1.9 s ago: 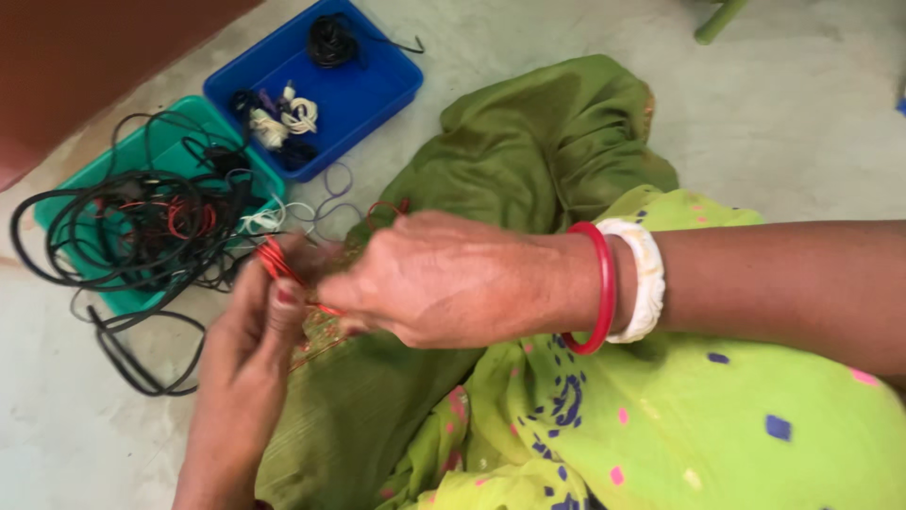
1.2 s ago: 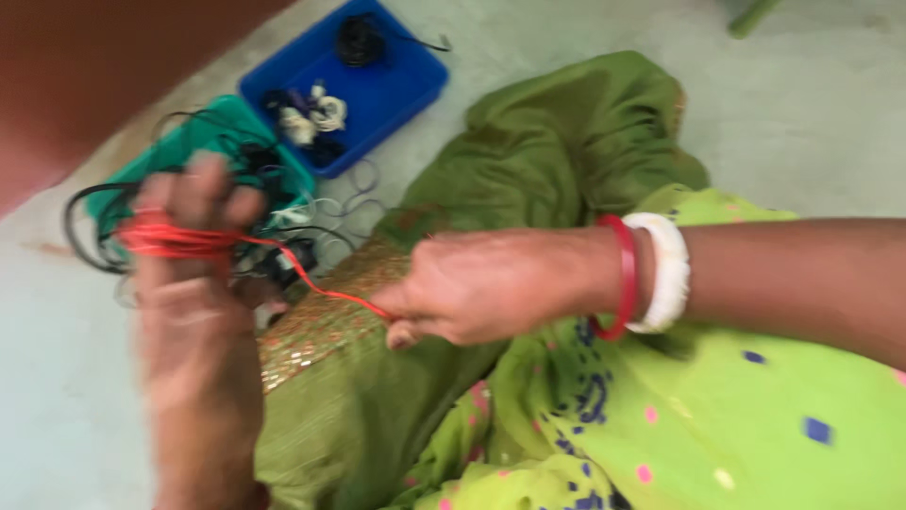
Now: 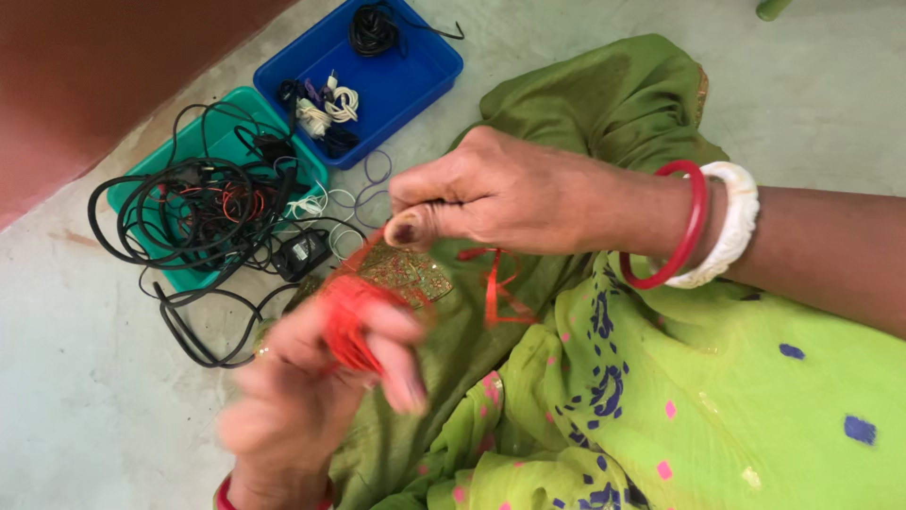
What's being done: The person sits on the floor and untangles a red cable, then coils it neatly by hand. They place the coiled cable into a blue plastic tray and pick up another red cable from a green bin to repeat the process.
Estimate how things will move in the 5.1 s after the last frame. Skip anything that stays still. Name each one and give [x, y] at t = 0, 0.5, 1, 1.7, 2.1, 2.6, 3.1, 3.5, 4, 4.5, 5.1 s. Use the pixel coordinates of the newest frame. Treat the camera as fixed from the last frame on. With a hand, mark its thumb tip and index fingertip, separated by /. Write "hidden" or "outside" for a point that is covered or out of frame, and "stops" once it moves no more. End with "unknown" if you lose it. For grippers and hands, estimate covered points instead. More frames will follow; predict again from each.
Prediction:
red audio cable: [354, 320] [378, 282] [267, 235] [343, 237] [406, 286] [393, 282] [422, 299] [437, 299] [436, 275] [463, 289] [413, 251]
left hand: [243, 362]/[408, 314] [408, 313]/[404, 286] [130, 349]/[255, 194] [295, 312]/[342, 181] [438, 318]/[443, 298] [393, 307]/[410, 295] [440, 331]/[458, 317] [461, 332]/[470, 308] [428, 305]/[403, 251] [451, 308]/[437, 271] [386, 257]/[377, 236]
right hand: [401, 243]/[417, 242] [422, 304]/[441, 297] [436, 336]/[443, 317] [434, 283]/[437, 282] [437, 268]/[429, 248] [404, 275]/[372, 264] [464, 332]/[413, 284] [477, 330]/[446, 277] [482, 300]/[440, 258] [464, 281]/[454, 260] [472, 286]/[444, 260]

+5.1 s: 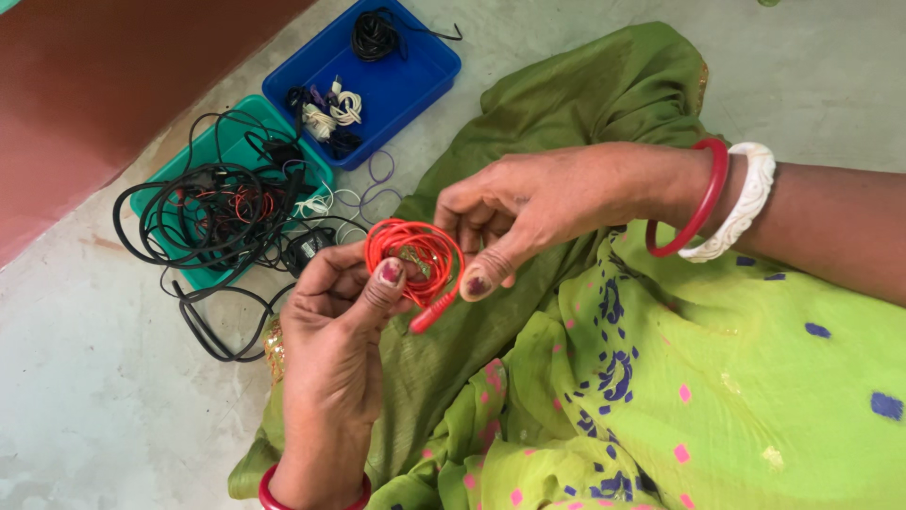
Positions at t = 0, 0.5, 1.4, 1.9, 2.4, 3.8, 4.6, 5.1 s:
red audio cable: [415, 259] [405, 254] [436, 273] [437, 262] [397, 230] [427, 263] [435, 261] [442, 247]
left hand: [389, 266]/[380, 246] [381, 263]/[373, 245] [413, 276]/[410, 250] [413, 263]/[413, 246] [399, 255]/[400, 239] [415, 264]/[401, 225] [424, 259]/[410, 222] [434, 250]/[422, 217]
right hand: [471, 290]/[446, 267] [477, 223]/[469, 216] [442, 246]/[423, 222] [456, 224]/[426, 199] [439, 312]/[410, 290] [476, 265]/[430, 256] [470, 249]/[431, 233] [450, 252]/[435, 213]

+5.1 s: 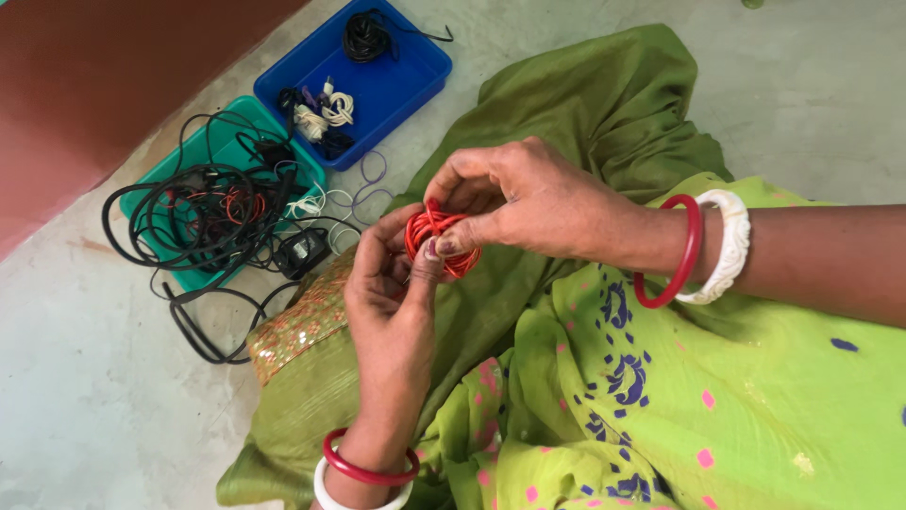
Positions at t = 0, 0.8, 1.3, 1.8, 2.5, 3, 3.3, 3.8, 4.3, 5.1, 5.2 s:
red audio cable: [442, 239] [463, 234] [467, 236] [469, 223] [481, 212] [488, 205] [480, 196] [476, 194] [490, 197] [480, 213] [483, 216]
left hand: [434, 242]/[422, 210] [468, 244]/[461, 209] [459, 238]/[454, 214] [446, 221]/[457, 204] [453, 215]/[463, 190] [473, 205]/[469, 183] [467, 198]/[458, 183] [452, 198]/[448, 165] [471, 201]/[470, 173] [474, 213]/[480, 196] [481, 210]/[487, 198]
right hand: [450, 243]/[435, 207] [482, 214]/[473, 209] [489, 219]/[485, 209] [510, 209]/[499, 196] [514, 185]/[509, 173] [509, 181]/[509, 171] [498, 179]/[495, 175] [493, 205]/[502, 176] [509, 187]/[508, 168] [497, 221]/[481, 203] [495, 224]/[476, 208]

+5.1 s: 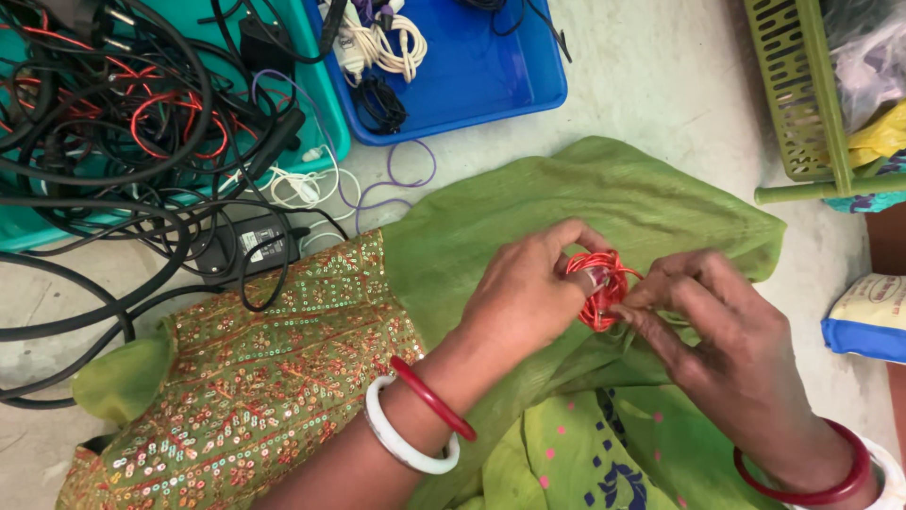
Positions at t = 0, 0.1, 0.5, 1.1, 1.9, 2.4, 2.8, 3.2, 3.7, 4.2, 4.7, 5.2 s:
red audio cable: [599, 288] [597, 292] [598, 298] [599, 288] [537, 196] [532, 54] [514, 50] [506, 31] [510, 23] [506, 18] [507, 18] [491, 24]
left hand: [584, 277]/[594, 253] [593, 278]/[597, 259] [603, 284]/[613, 262] [593, 283]/[599, 254] [526, 179]/[536, 161] [490, 97]/[426, 39] [480, 77]/[425, 31] [496, 87]/[446, 52] [494, 94]/[452, 53] [495, 101]/[454, 61] [502, 104]/[459, 62] [472, 88]/[432, 38]
right hand: [626, 320]/[633, 293] [621, 322]/[620, 292] [629, 321]/[624, 291] [676, 255]/[661, 247] [571, 197]/[560, 163] [552, 42]/[558, 31] [532, 42]/[547, 38] [527, 21]/[532, 19] [524, 15]/[521, 12] [524, 35]/[531, 26] [509, 44]/[514, 30] [481, 25]/[494, 7]

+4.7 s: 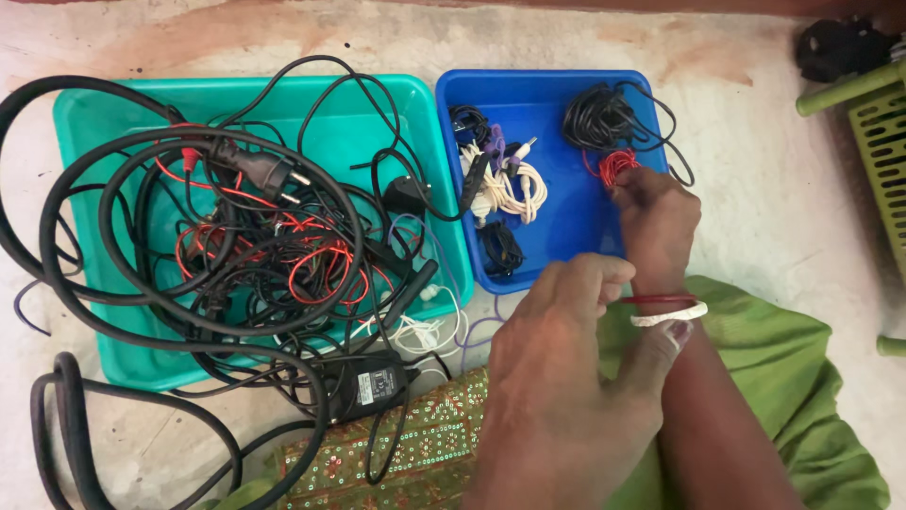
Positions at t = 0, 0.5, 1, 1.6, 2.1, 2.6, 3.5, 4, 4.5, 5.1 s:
red earphone cable: [324, 269] [324, 269] [304, 265] [266, 225] [239, 139] [207, 354] [512, 183] [285, 292] [278, 274] [369, 218]
left hand: [677, 332]/[623, 278] [656, 329]/[609, 271] [625, 288]/[624, 268] [476, 230]/[394, 156] [161, 248]/[204, 178] unknown
right hand: [618, 190]/[624, 179] [607, 195]/[622, 182] [290, 277]/[282, 249] [449, 208]/[439, 210] [373, 320]/[369, 229] [357, 295]/[358, 234] [620, 217]/[561, 235] [373, 306]/[367, 209] [368, 274]/[360, 225] [491, 227]/[460, 233]

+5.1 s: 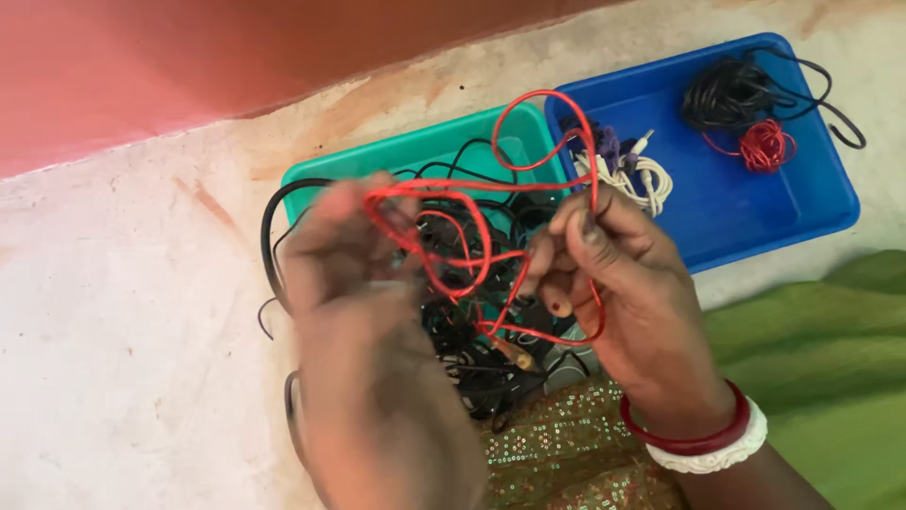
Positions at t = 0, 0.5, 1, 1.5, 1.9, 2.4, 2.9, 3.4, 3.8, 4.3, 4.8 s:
red earphone cable: [488, 227] [523, 199] [489, 176] [663, 173] [749, 270] [534, 314] [482, 347] [592, 287] [667, 286] [747, 286] [736, 320]
left hand: [405, 272]/[360, 182] [514, 232]/[487, 206] [463, 219]/[462, 200] [520, 284]/[490, 224] [491, 251]/[469, 222] [438, 297]/[417, 256] [323, 361]/[334, 286] [211, 338]/[227, 298] [238, 330]/[249, 303] [404, 283]/[302, 227] [600, 277]/[597, 264]
right hand: [592, 221]/[565, 230] [616, 192]/[657, 140] [497, 276]/[526, 260] [697, 241]/[676, 235] outside/[867, 294] [617, 272]/[612, 197] [565, 279]/[542, 288] [662, 272]/[630, 279] outside/[856, 295] outside outside/[900, 230]

